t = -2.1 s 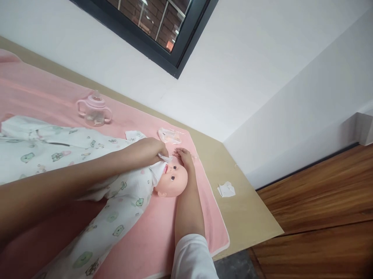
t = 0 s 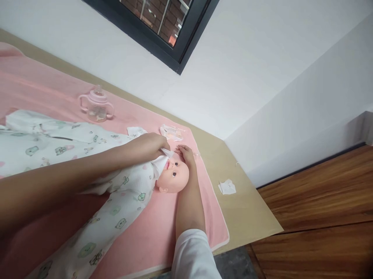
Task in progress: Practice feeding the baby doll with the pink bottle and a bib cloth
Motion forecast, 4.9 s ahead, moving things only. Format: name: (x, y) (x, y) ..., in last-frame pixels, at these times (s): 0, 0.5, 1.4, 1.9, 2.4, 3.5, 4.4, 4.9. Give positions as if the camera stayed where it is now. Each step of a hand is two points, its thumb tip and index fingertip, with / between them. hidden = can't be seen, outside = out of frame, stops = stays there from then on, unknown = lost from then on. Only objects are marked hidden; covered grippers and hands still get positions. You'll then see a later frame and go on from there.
white bib cloth: (162, 162) (160, 167) (160, 167) hidden hidden (161, 168) (161, 161) (155, 132)
right hand: (178, 146)/(179, 145) (179, 147)/(178, 145) (180, 147)/(178, 145) (179, 147)/(178, 145) (179, 147)/(178, 145) (179, 147)/(179, 145) (179, 147)/(179, 145) (191, 127)/(191, 122)

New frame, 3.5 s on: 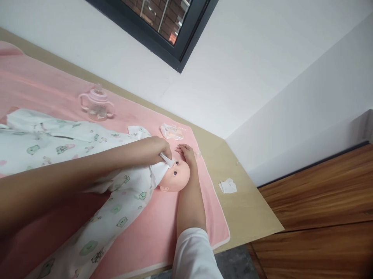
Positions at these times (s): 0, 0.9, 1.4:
white bib cloth: (161, 167) (162, 160) (155, 131)
left hand: (161, 160)/(166, 165) (159, 153)/(164, 157) (156, 128)/(160, 130)
right hand: (180, 146)/(179, 144) (180, 146)/(179, 144) (192, 126)/(192, 121)

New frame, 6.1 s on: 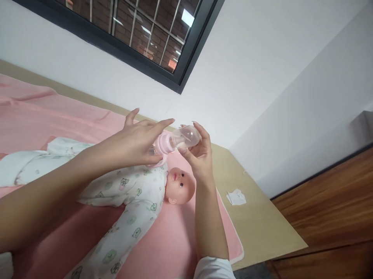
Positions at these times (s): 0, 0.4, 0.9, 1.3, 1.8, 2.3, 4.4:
pink baby bottle with handles: (163, 144) (161, 147) (161, 153) (163, 154) (188, 144) (200, 159) (201, 161)
clear bottle cap: (190, 136) (181, 138) (175, 133) (176, 135) (207, 131) (206, 152) (207, 153)
left hand: (162, 153)/(171, 122) (163, 153)/(178, 121) (168, 156)/(173, 122) (172, 159)/(175, 124) (175, 156)/(181, 123) outside/(184, 271) outside/(164, 260)
right hand: (179, 147)/(191, 119) (171, 147)/(184, 116) (167, 166)/(185, 118) (159, 173)/(186, 117) (184, 147)/(212, 122) (198, 159)/(209, 148) (198, 161)/(214, 156)

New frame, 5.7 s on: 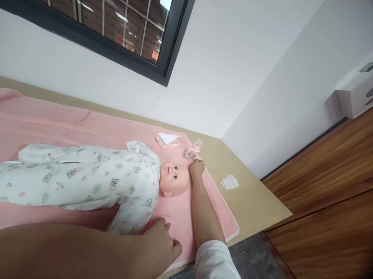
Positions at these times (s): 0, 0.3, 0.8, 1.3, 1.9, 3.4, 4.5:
right hand: (195, 163)/(196, 160) (195, 163)/(196, 161) (194, 163)/(195, 160) (194, 162)/(195, 160) (194, 162)/(195, 161) (196, 160)/(201, 154) unknown

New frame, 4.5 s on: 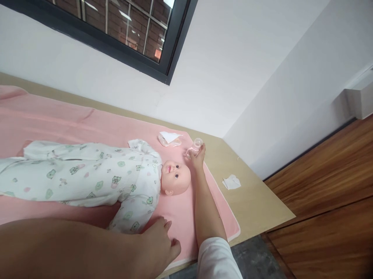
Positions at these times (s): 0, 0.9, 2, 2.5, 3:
pink baby bottle with handles: hidden (188, 137) (159, 137) (154, 135) (153, 134)
clear bottle cap: hidden (203, 131) (174, 130) (173, 133) (173, 135)
left hand: outside/(176, 246) (169, 171)/(175, 168) unknown

